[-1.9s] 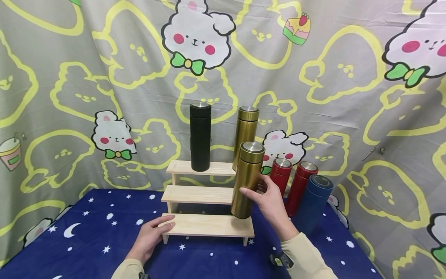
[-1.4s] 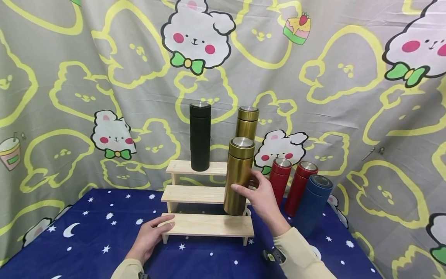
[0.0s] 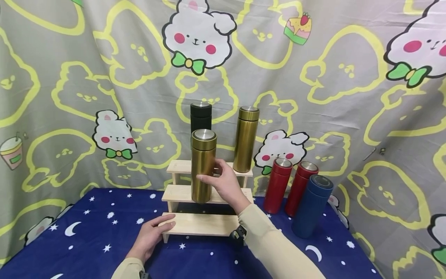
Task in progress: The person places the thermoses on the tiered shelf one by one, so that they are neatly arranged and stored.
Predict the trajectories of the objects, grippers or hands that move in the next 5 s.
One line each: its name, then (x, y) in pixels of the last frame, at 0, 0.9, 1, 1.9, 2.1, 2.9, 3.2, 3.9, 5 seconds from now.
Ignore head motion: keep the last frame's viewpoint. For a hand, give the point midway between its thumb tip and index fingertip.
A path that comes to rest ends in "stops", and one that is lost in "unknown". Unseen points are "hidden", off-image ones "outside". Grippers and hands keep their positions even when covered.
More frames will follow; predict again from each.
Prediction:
gold thermos: (203, 166) (195, 165) stops
right hand: (203, 168) (195, 165) (195, 166) (205, 167) (210, 168) (243, 173) (256, 176) (288, 187) (337, 207)

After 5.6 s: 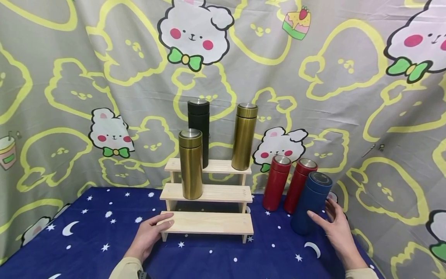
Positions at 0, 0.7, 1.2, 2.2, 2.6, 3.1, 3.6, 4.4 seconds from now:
blue thermos: (311, 203) (311, 204) (312, 204) (295, 194) (284, 184) (269, 175) (256, 169) (247, 164)
right hand: (323, 205) (317, 205) (316, 205) (299, 193) (288, 184) (273, 176) (261, 168) (251, 164)

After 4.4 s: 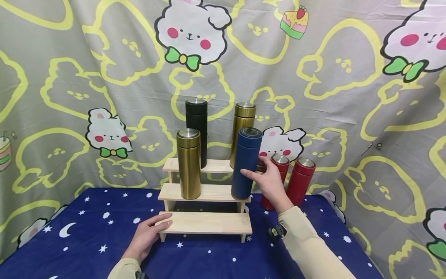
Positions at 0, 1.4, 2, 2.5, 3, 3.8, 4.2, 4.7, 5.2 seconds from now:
right hand: (249, 163) (261, 174) (282, 185) (308, 194) (314, 191) (307, 186) (302, 186) (301, 188) (302, 190)

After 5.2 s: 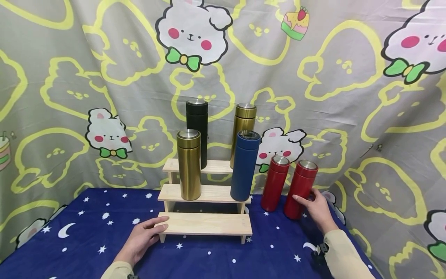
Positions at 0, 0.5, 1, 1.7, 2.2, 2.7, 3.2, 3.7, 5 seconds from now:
red thermos: (300, 190) (301, 193) (303, 198) (295, 203) (285, 202) (272, 200) (255, 198) (237, 197) (191, 197)
right hand: (302, 192) (304, 194) (305, 198) (296, 203) (286, 204) (272, 203) (255, 203) (236, 201) (190, 200)

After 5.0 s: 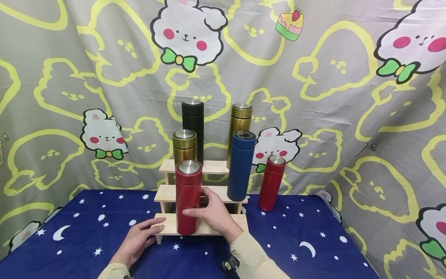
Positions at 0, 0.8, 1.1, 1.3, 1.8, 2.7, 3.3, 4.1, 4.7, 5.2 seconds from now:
right hand: (186, 201) (182, 201) (189, 199) (195, 199) (218, 202) (263, 202) (281, 193) (280, 185) (276, 183) (274, 184)

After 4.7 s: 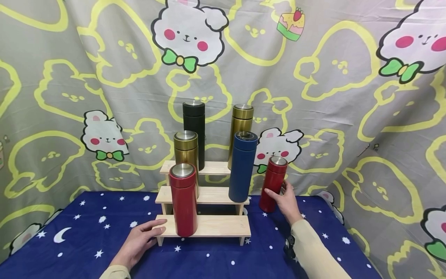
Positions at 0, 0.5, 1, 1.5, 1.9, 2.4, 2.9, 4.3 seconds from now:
red thermos: (272, 184) (273, 185) (274, 188) (275, 190) (277, 193) (278, 196) (280, 200) (255, 200)
right hand: (277, 184) (276, 185) (276, 187) (278, 189) (280, 191) (281, 195) (283, 198) (256, 201)

